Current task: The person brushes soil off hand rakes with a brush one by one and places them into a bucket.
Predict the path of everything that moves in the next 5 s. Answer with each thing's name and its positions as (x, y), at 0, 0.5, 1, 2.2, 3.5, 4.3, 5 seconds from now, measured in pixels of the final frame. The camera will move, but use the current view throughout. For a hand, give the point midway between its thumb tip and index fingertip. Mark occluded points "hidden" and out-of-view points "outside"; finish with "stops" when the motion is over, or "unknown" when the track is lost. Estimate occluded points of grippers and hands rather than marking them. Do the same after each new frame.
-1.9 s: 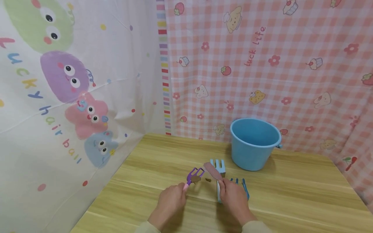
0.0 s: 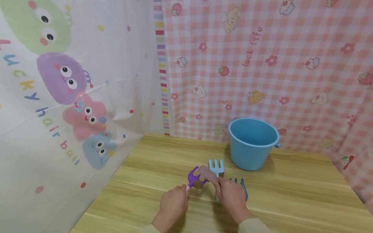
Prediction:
pink brush: (211, 177) (205, 177) (203, 180) (201, 182) (203, 180) (207, 179) (204, 180)
right hand: (213, 182) (209, 181) (209, 183) stops

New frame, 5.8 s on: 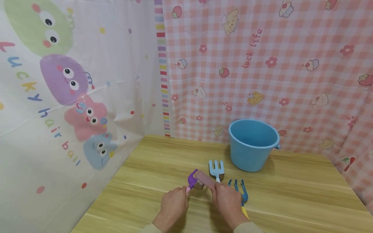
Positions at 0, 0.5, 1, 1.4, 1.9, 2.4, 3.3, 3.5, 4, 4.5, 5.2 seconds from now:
pink brush: (206, 181) (202, 183) (205, 181) (205, 179) (206, 182) (200, 186) (200, 186) (203, 184) (205, 182) (207, 178) (209, 181)

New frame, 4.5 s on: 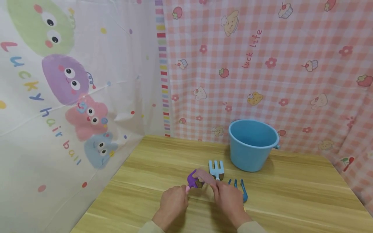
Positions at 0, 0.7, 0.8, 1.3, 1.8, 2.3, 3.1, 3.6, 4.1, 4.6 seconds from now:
pink brush: (207, 178) (209, 180) (209, 181) (208, 181) (209, 180) (208, 182) (202, 180) (215, 177) (201, 181) (220, 175)
right hand: (211, 184) (212, 185) (213, 185) (213, 185) (213, 183) (212, 183) (208, 185) (217, 184) (207, 185) (221, 180)

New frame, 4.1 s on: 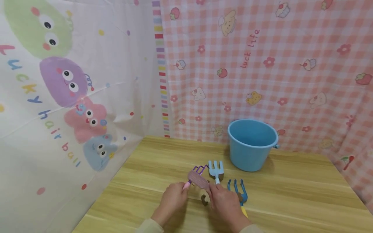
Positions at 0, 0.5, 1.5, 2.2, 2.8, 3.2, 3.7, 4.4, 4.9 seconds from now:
purple hand rake with pink handle: (190, 181) (195, 178) (193, 171) (191, 156) (203, 144) (218, 131) (243, 128) (252, 131) (252, 134)
pink brush: (200, 181) (220, 175) (227, 177) (248, 180) (273, 188) (285, 190) (285, 193) (287, 193) (285, 190)
left hand: (187, 187) (186, 188) (185, 179) (182, 163) (195, 148) (208, 136) (230, 132) (241, 131) (242, 132)
right hand: (207, 186) (221, 180) (230, 184) (249, 188) (274, 194) (285, 197) (286, 198) (286, 201) (284, 198)

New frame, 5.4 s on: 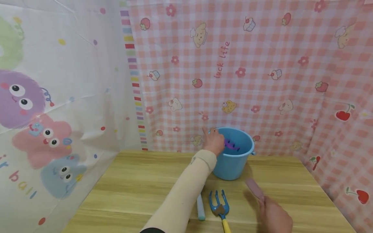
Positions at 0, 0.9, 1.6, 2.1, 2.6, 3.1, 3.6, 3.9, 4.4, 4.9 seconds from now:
purple hand rake with pink handle: (229, 145) (233, 152) hidden hidden hidden hidden hidden hidden hidden hidden
pink brush: (256, 191) (256, 193) (255, 192) (253, 191) (252, 189) (251, 188) (252, 187) (251, 187) stops
light blue hand rake: (200, 205) (200, 205) (200, 205) (200, 205) (200, 205) (200, 205) (200, 205) (200, 205) (200, 205) (193, 195)
left hand: (219, 141) (224, 140) (223, 143) (218, 137) (209, 134) (191, 144) (183, 165) (185, 178) (196, 194) (197, 196)
right hand: (257, 196) (257, 198) (256, 199) (255, 198) (253, 197) (253, 197) (253, 195) (253, 194) stops

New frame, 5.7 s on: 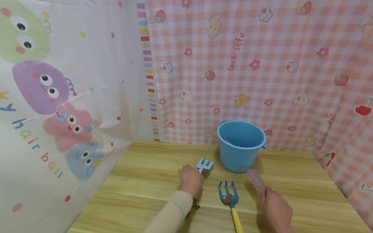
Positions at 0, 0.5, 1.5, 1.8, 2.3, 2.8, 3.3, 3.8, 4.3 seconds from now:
pink brush: (257, 181) (254, 180) (214, 178) (204, 181) (210, 177) (205, 177) (202, 180) (206, 178) (204, 175)
light blue hand rake: (201, 170) (193, 170) (192, 179) (191, 180) (190, 181) (190, 180) (190, 180) (191, 180) (189, 178)
left hand: (197, 175) (189, 175) (190, 185) (189, 185) (188, 187) (189, 186) (189, 185) (190, 186) (189, 182)
right hand: (258, 188) (255, 188) (218, 185) (209, 187) (213, 182) (211, 183) (206, 185) (211, 184) (209, 180)

